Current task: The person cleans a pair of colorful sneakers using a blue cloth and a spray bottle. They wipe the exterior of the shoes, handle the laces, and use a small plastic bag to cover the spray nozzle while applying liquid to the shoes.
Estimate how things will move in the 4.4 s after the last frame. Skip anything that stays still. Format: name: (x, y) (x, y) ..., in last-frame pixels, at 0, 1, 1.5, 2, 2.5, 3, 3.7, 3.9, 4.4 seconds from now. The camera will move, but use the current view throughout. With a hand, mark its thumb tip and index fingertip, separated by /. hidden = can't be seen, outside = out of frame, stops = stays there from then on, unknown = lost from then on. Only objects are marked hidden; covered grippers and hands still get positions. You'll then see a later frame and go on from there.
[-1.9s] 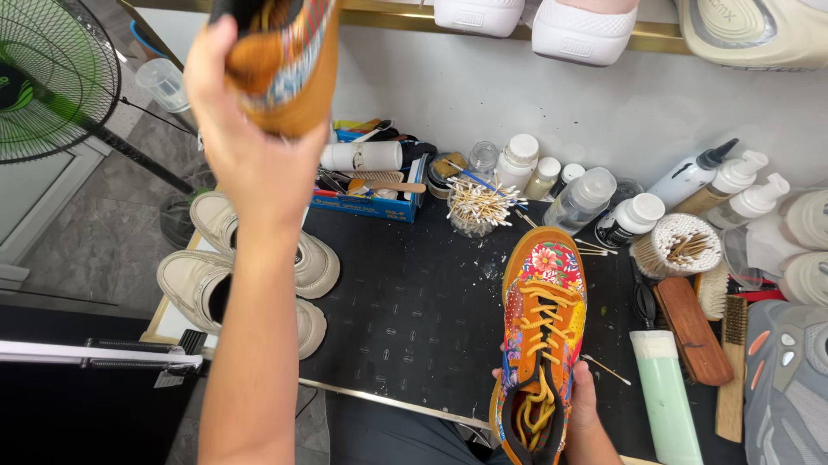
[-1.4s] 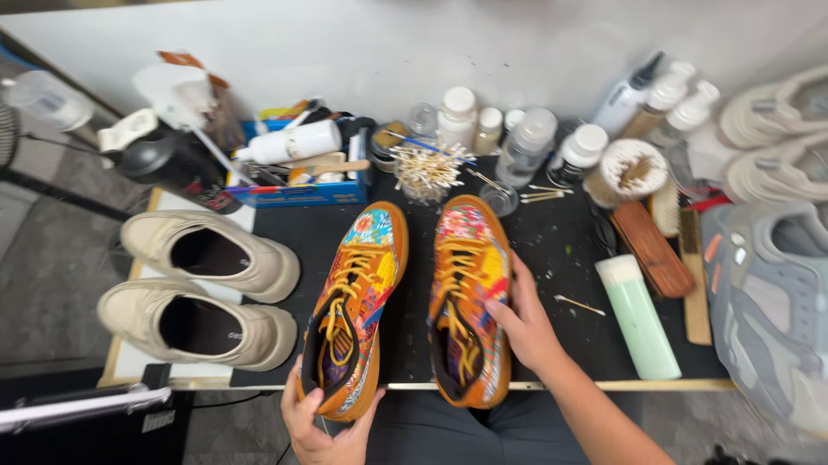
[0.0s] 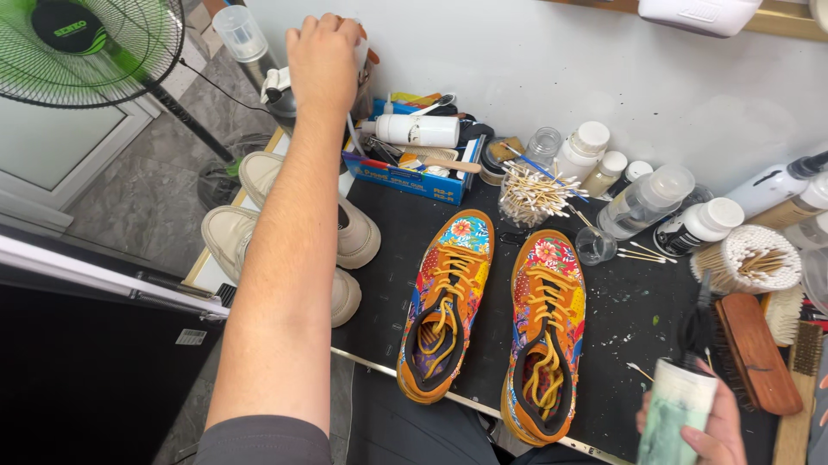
mint green pump bottle with black nozzle: (677, 413) (638, 401) (641, 432) stops
small clear plastic bag with recycling label: hidden hidden (348, 67) (474, 354) (304, 294) (309, 268) (302, 255) (295, 250) (295, 258)
small clear plastic bag with recycling label: hidden hidden (356, 70) (495, 372) (533, 365) (549, 364) (617, 375) (603, 376) (606, 384)
left hand: (353, 49)/(352, 34) (324, 19)/(319, 19) (352, 62)/(341, 58) (462, 326)/(454, 313) (279, 273)/(264, 274) (308, 267)/(298, 279) (317, 271)/(288, 257) (310, 257)/(297, 260) (290, 260)/(281, 253)
right hand: (687, 429)/(697, 370) (622, 405)/(668, 351) (580, 336)/(623, 293) (488, 367)/(484, 326) (545, 360)/(530, 341) (548, 351)/(535, 343) (624, 373)/(615, 366) (616, 380)/(612, 377) (619, 395)/(629, 376)

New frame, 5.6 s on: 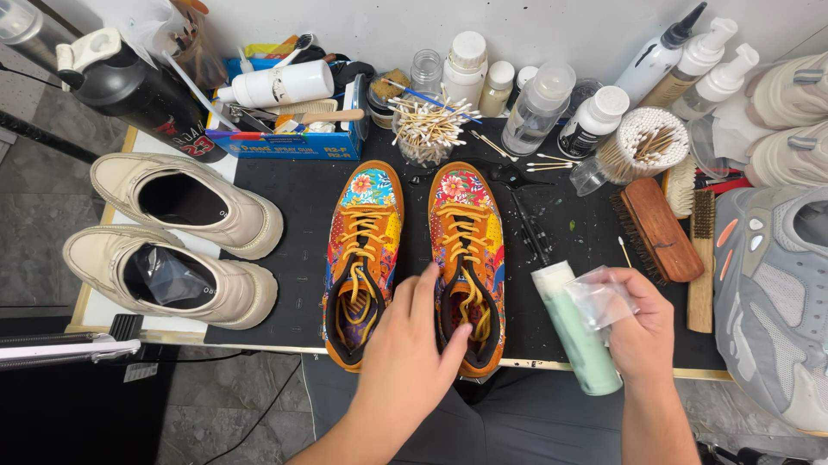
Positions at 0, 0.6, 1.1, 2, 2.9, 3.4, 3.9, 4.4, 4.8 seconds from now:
orange patterned sneaker with red floral toe: (467, 266) (456, 308) (465, 323) (462, 305) (460, 291) stops
small clear plastic bag with recycling label: (599, 300) (547, 319) (569, 333) (592, 296) (563, 336) (557, 339) (527, 373) hidden hidden
blue cloth with black trim: hidden hidden hidden outside outside outside outside (534, 166) (497, 179)
left hand: (460, 323)/(429, 267) (426, 348)/(415, 283) (413, 362)/(426, 299) (457, 336)/(474, 276) (549, 335)/(569, 319) (542, 338)/(562, 329) (511, 360)/(536, 346) (564, 415)/(556, 380) (502, 397)/(507, 365)
right hand: (602, 291)/(594, 280) (575, 303)/(571, 295) (594, 308)/(583, 305) (596, 308)/(600, 297) outside outside unknown

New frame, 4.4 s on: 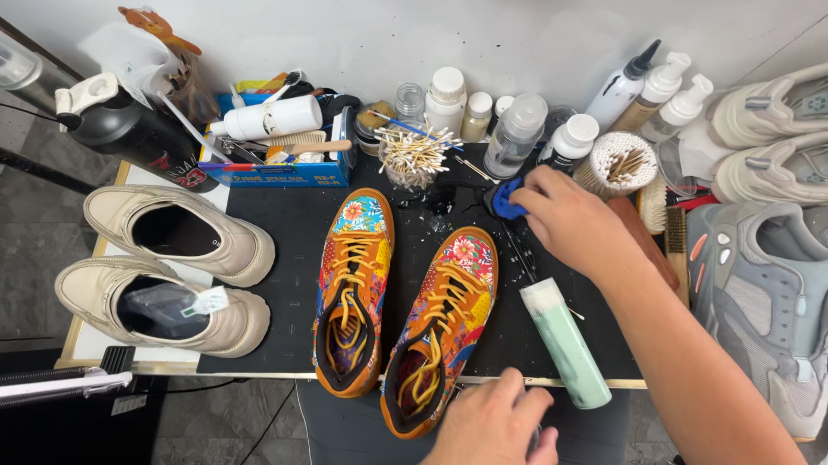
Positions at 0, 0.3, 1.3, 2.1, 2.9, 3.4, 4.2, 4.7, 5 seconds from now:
blue cloth with black trim: (510, 199) (479, 209) (443, 200) (400, 218) (441, 207) (466, 192) (450, 190) (487, 200) (479, 199)
left hand: (550, 437)/(541, 403) (489, 422)/(492, 390) (452, 370)/(454, 345) (451, 369)/(453, 348) (450, 364)/(453, 346) stops
right hand: (531, 223)/(518, 204) (496, 217)/(480, 192) (459, 208)/(461, 189) (421, 227)/(403, 203) (465, 215)/(453, 209) (485, 197)/(474, 185) (460, 207)/(469, 190) (508, 210)/(499, 199) (499, 209)/(495, 197)

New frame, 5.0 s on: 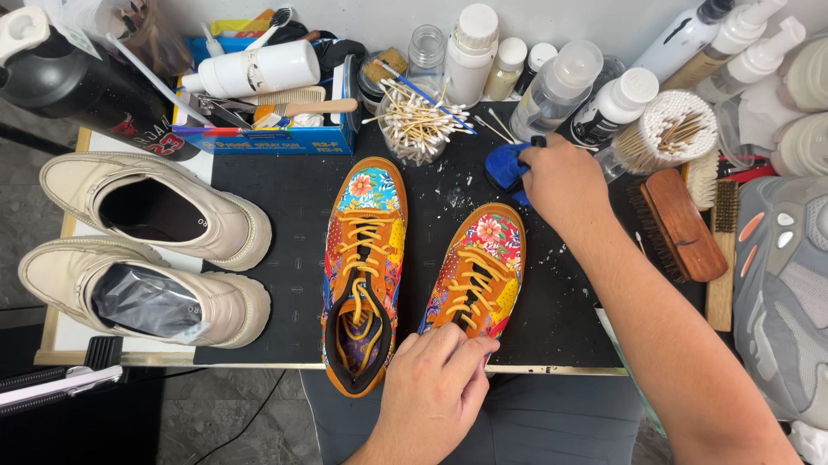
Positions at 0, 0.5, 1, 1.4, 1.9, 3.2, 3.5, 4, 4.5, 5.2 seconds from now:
mint green pump bottle with black nozzle: (613, 341) (634, 356) (647, 365) (678, 372) (683, 377) (670, 377) (655, 370) (634, 365) (652, 378) outside
small clear plastic bag with recycling label: hidden (584, 438) (607, 383) (605, 376) (604, 379) (605, 381) (604, 378) (602, 383) (602, 379) outside
blue cloth with black trim: (508, 168) (472, 155) (526, 168) (714, 161) (749, 191) (723, 189) stops
small clear plastic cup: (608, 164) (608, 164) (608, 164) (608, 164) (608, 164) (533, 191) (529, 187) (488, 147) (480, 133) (480, 133)
left hand: (482, 370)/(490, 348) (592, 453)/(606, 440) (625, 421)/(649, 354) (622, 400)/(663, 351) (615, 402)/(659, 353) (614, 402)/(661, 357) (612, 400)/(659, 354) (607, 403)/(635, 364) (614, 406)/(649, 353) outside
right hand: (529, 179)/(525, 165) (495, 165)/(487, 135) (558, 171)/(528, 152) (746, 153)/(747, 149) (750, 187)/(786, 164) (564, 167)/(570, 166) (542, 177)/(547, 159) (498, 175)/(513, 155) (609, 266)/(625, 246) (609, 449)/(606, 415)

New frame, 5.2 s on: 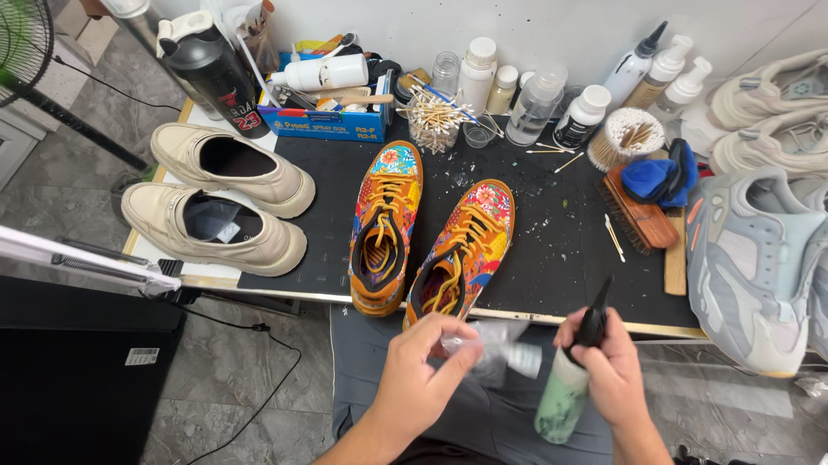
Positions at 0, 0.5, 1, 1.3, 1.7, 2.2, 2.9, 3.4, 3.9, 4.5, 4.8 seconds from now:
mint green pump bottle with black nozzle: (565, 387) (571, 453) (560, 431) (551, 431) (552, 431) (552, 441) (561, 433) (564, 439) (571, 436) (582, 447) (572, 453)
small clear plastic bag with recycling label: (492, 351) (528, 353) (545, 352) (577, 363) (577, 358) (564, 363) (578, 349) (581, 353) (586, 355) (562, 354) (615, 334)
left hand: (476, 346)/(473, 335) (512, 350)/(517, 343) (541, 371)/(529, 350) (565, 400)/(556, 364) (542, 371)/(549, 359) (529, 365)/(534, 363) (534, 368)/(534, 363) (529, 359)/(532, 357) (539, 365)/(547, 348) (540, 352)/(535, 334) (550, 325)/(543, 310)
right hand: (577, 350)/(574, 324) (562, 387)/(567, 360) (567, 361)/(569, 361) (567, 365)/(569, 365) (560, 367)/(559, 367) (547, 384)/(547, 380) (537, 376)/(545, 357) (551, 367)/(549, 363) (564, 367)/(564, 362) (592, 375)/(579, 357) (565, 369)/(571, 330)

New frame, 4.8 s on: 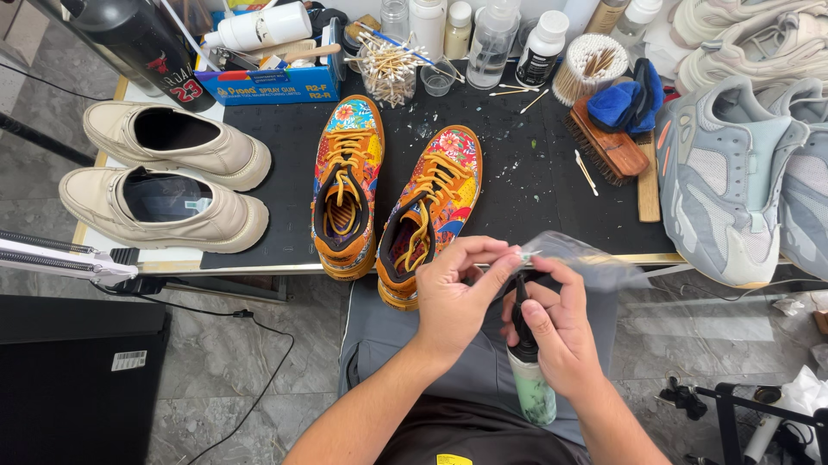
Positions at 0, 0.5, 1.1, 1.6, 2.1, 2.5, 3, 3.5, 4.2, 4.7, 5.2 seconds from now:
mint green pump bottle with black nozzle: (530, 375) (534, 369) (567, 377) (567, 377) (567, 377) (567, 377) (567, 377) (540, 325) (470, 333) (448, 323) (469, 316)
small clear plastic bag with recycling label: (576, 262) (577, 256) (587, 230) (586, 231) (599, 233) (606, 246) (604, 275) (627, 195) (599, 211) (590, 196) (607, 189)
left hand: (510, 260)/(503, 247) (519, 268)/(522, 250) (533, 286)/(537, 270) (549, 302)/(563, 282) (566, 295)/(537, 261) (570, 284)/(551, 236) (572, 295)/(546, 255) (552, 369)/(521, 302) (488, 361)/(465, 328) (469, 358)/(443, 330) (480, 352)/(451, 326)
right hand: (532, 305)/(536, 266) (532, 291)/(543, 254) (551, 286)/(549, 277) (572, 297)/(574, 277) (595, 282)/(593, 281) (588, 289)/(588, 287) (587, 295)/(586, 291) (600, 232)/(578, 231) (550, 238)/(545, 263) (540, 232)/(529, 254) (564, 217)/(550, 239)

